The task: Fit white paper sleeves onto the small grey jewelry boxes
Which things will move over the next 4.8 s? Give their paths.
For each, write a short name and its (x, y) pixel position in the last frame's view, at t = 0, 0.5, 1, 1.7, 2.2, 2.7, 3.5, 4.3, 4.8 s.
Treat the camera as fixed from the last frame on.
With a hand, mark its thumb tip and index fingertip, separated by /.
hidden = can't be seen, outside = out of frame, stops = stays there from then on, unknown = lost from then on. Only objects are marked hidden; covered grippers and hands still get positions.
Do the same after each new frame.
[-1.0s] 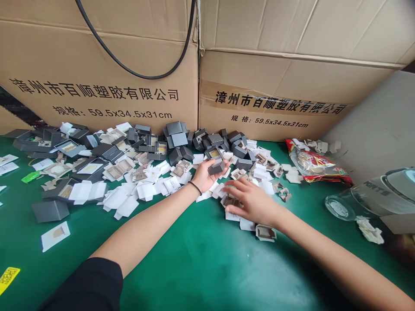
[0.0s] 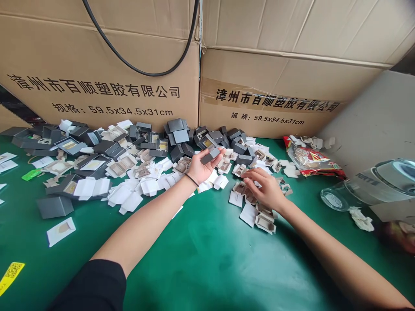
small grey jewelry box: (210, 155) (224, 164) (225, 163) (227, 164) (233, 168) (237, 170) (238, 172) (239, 179) (233, 177)
white paper sleeve: (235, 198) (239, 178) (242, 159) (246, 163) (244, 163) (242, 168) (244, 169) (246, 172) (241, 173)
left hand: (210, 150)/(219, 146) (225, 163)/(230, 159) (228, 163)/(229, 158) (228, 163)/(231, 157) (233, 164)/(234, 157) (230, 163)/(231, 158) (234, 164)/(235, 162) (240, 175)/(240, 168) (238, 168)/(237, 166)
right hand: (244, 184)/(240, 184) (236, 192)/(232, 192) (250, 159)/(242, 160) (243, 166)/(245, 161) (246, 166)/(247, 166) (247, 167)/(246, 169) (246, 166)/(245, 171) (246, 168)/(247, 165) (245, 168)/(242, 164)

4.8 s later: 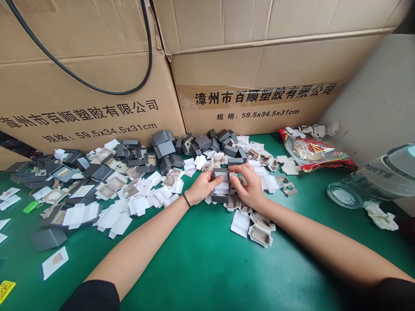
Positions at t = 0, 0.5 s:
small grey jewelry box: (221, 187) (215, 177)
white paper sleeve: (222, 186) (215, 173)
left hand: (224, 177)/(226, 174) (218, 170)/(221, 169)
right hand: (232, 176)/(229, 172) (229, 179)/(225, 180)

